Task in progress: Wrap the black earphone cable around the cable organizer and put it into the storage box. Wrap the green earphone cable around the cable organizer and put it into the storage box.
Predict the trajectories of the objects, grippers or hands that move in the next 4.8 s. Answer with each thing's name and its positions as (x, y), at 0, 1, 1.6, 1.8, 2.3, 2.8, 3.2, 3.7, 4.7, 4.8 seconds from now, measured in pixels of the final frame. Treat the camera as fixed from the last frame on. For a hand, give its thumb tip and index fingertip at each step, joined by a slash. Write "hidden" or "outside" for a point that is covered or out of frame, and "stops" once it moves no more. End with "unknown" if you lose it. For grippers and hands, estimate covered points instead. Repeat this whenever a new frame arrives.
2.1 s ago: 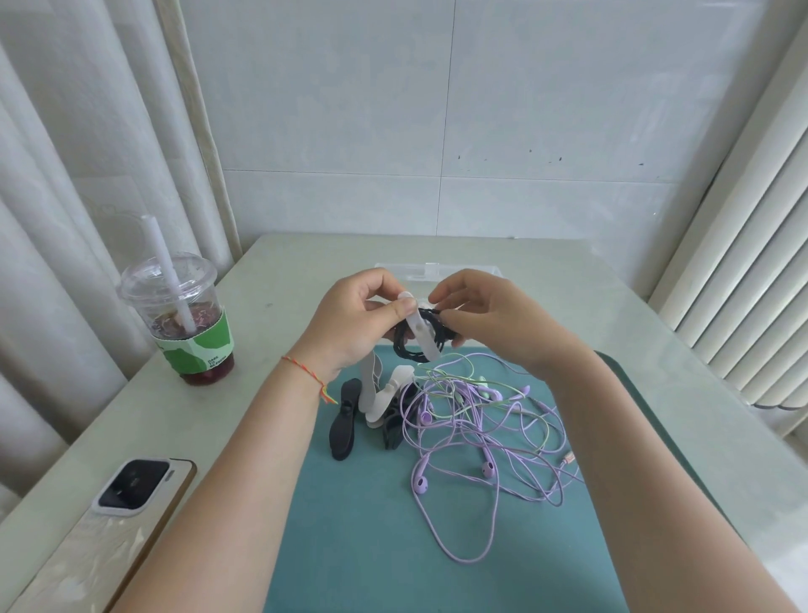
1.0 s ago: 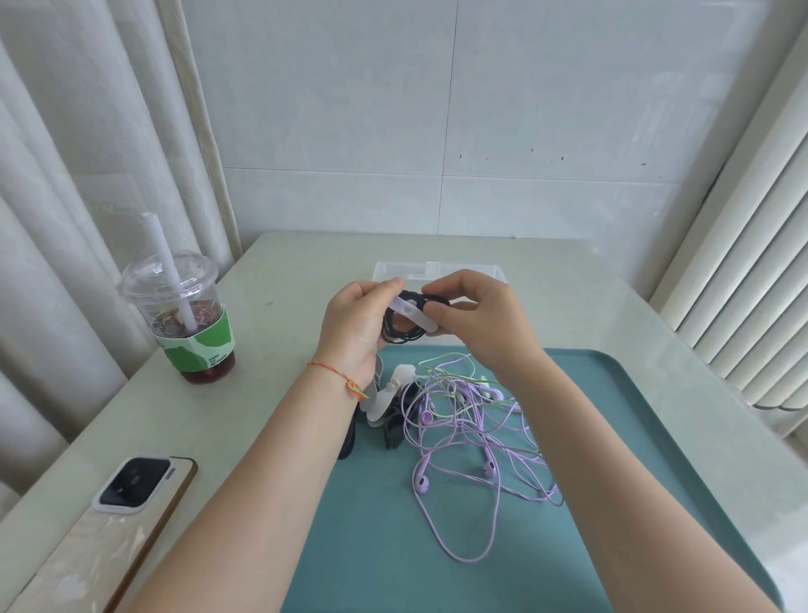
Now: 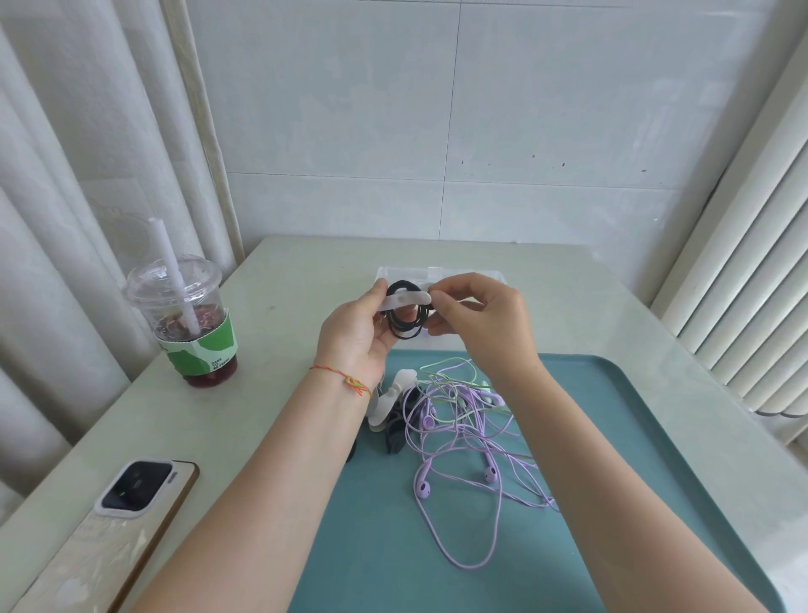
black earphone cable: (407, 310) (408, 300) (422, 298) (425, 299) (423, 295) (428, 295) (453, 252) (411, 332) stops
white cable organizer strap: (405, 300) (389, 296) (424, 293) (424, 291) (424, 295) (426, 305) (447, 260) (409, 325) stops
left hand: (387, 280)/(425, 301) (434, 309)/(416, 302) (409, 275)/(427, 282) (400, 279)/(410, 285) (395, 284)/(404, 285) (400, 303)/(393, 281) (377, 269)/(381, 257) (381, 297)/(384, 294) (442, 371)/(469, 371) (454, 369)/(468, 370)
right hand: (437, 297)/(434, 295) (434, 312)/(428, 301) (441, 299)/(445, 308) (447, 297)/(453, 307) (447, 296)/(450, 294) (453, 310)/(463, 295) (467, 259)/(483, 246) (417, 315)/(419, 322) (470, 358)/(467, 368) (481, 332)/(470, 336)

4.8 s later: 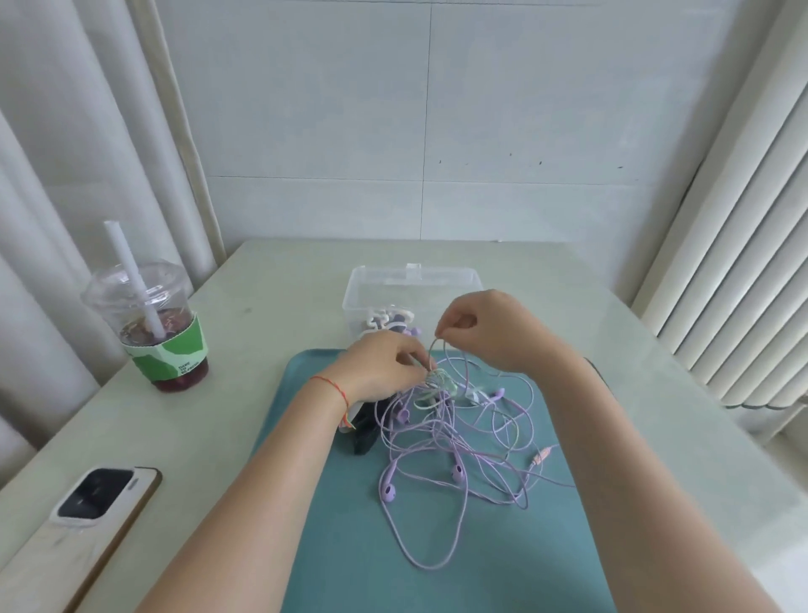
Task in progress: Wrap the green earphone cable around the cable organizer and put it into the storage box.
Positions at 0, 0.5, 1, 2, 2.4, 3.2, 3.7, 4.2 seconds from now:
green earphone cable: (439, 379) (435, 348) (427, 274) (470, 300) (443, 356) (474, 342) (448, 296) (454, 359)
left hand: (423, 368)/(437, 368) (447, 322)/(451, 296) (418, 314)/(422, 328) (420, 350)/(414, 357) (444, 338)/(429, 346) (451, 333)/(447, 306) (345, 272)/(320, 272) (404, 324)/(402, 332)
right hand: (449, 329)/(438, 334) (458, 284)/(449, 288) (544, 271)/(534, 275) (560, 239)/(546, 229) (445, 321)/(417, 310) (468, 270)/(458, 280) (481, 285)/(473, 299) (466, 300)/(437, 283)

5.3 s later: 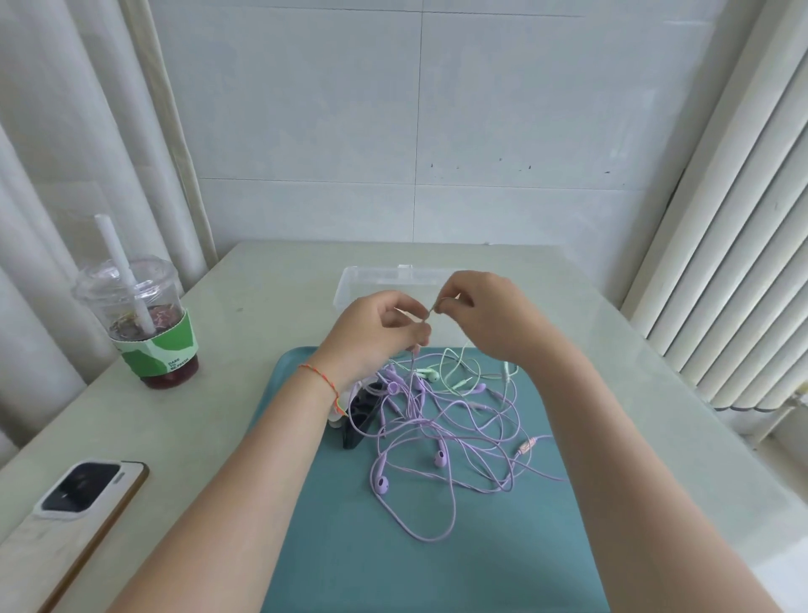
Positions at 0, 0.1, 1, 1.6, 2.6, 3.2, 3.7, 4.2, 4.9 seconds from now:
green earphone cable: (448, 360) (444, 350) (460, 304) (453, 325) (461, 346) (458, 364) (454, 367) (452, 362) (454, 372)
left hand: (428, 326)/(426, 320) (429, 340)/(428, 332) (422, 336)/(415, 303) (423, 339)/(431, 335) (436, 313)/(441, 320) (419, 340)/(408, 353) (418, 338)/(420, 340) (419, 337)/(426, 344) (408, 339)/(412, 346)
right hand: (446, 299)/(439, 308) (457, 273)/(444, 285) (478, 234)/(463, 242) (470, 231)/(456, 240) (459, 245)/(445, 257) (462, 302)/(440, 276) (434, 321)/(435, 328) (435, 307)/(427, 318) (423, 322)/(420, 332)

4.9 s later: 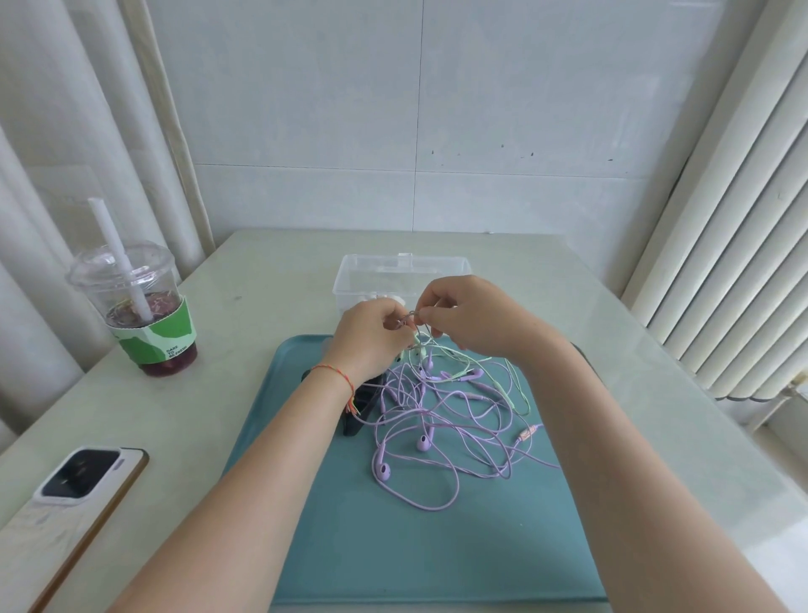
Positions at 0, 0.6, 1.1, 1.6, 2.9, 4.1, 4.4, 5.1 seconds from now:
green earphone cable: (454, 360) (439, 343) (442, 356) (449, 350) (451, 323) (431, 349) (419, 337) (399, 339)
left hand: (408, 328)/(412, 334) (421, 307)/(423, 322) (407, 332)/(425, 339) (426, 302)/(434, 313) (395, 338)/(402, 327) (425, 282)/(435, 313) (408, 263)/(437, 270) (382, 267)/(409, 274)
right hand: (424, 310)/(421, 320) (446, 277)/(437, 288) (445, 285)/(438, 302) (463, 290)/(457, 306) (488, 253)/(478, 254) (432, 268)/(428, 271) (435, 296)/(424, 311) (399, 324)/(397, 340)

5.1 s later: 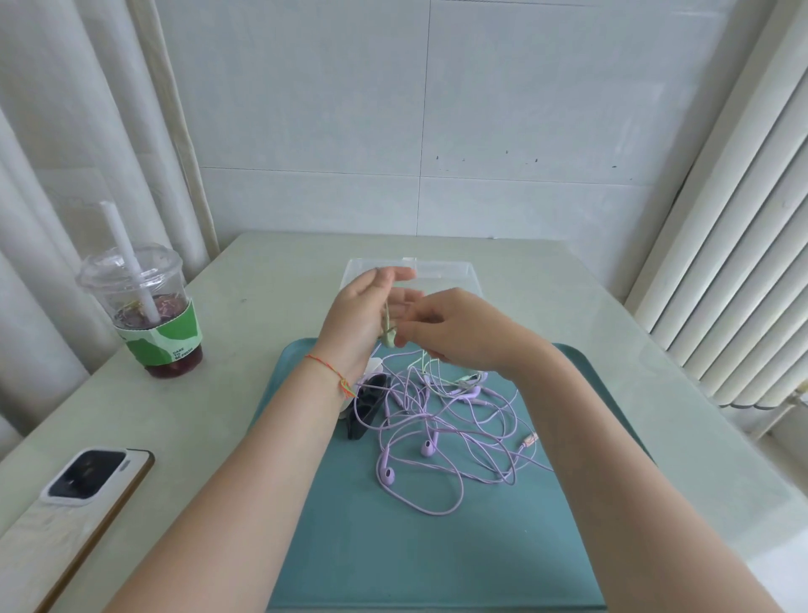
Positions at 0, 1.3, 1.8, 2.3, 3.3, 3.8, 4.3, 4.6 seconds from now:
green earphone cable: (404, 344) (431, 346) (431, 332) (439, 337) (398, 312) (400, 325) (403, 343) (403, 344)
left hand: (388, 272)/(415, 279) (427, 318)/(431, 331) (429, 319)/(433, 332) (450, 326)/(479, 327) (404, 282)/(416, 266) (383, 260)/(395, 278) (420, 289)/(420, 313) (418, 301)/(431, 324)
right hand: (405, 329)/(403, 345) (438, 296)/(434, 304) (451, 264)/(453, 281) (464, 252)/(461, 270) (393, 350)/(403, 369) (414, 336)/(406, 329) (426, 300)/(414, 297) (429, 302)/(422, 304)

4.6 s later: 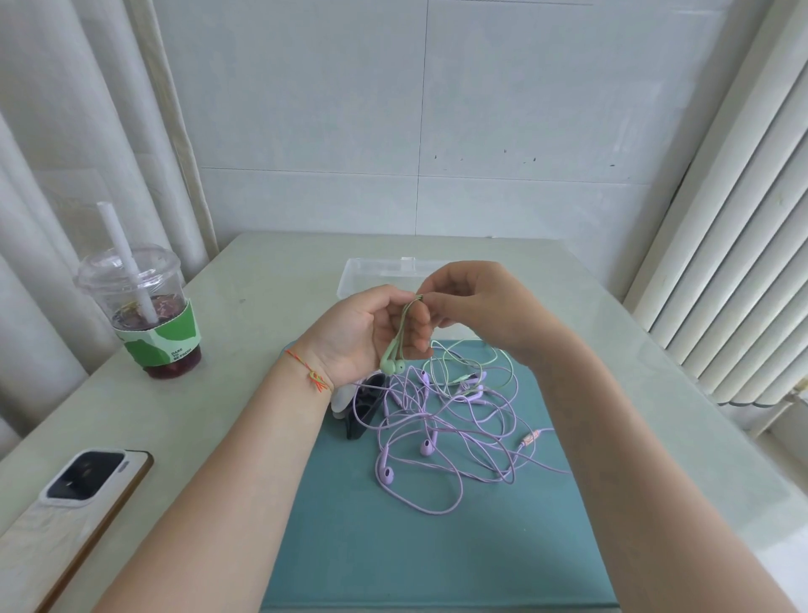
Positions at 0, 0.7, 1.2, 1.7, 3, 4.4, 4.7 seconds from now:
green earphone cable: (401, 344) (404, 333) (393, 309) (377, 309) (383, 310) stops
left hand: (417, 300)/(429, 324) (392, 256)/(412, 272) (373, 246)/(406, 238) (374, 259)/(398, 253) (379, 260)/(402, 255) (366, 250)/(395, 243) (374, 253)/(404, 250)
right hand: (427, 302)/(421, 303) (430, 287)/(416, 305) (406, 342)/(390, 351) (389, 355)/(393, 366) (404, 349)/(398, 365) (412, 336)/(403, 353) (405, 343)/(401, 357)

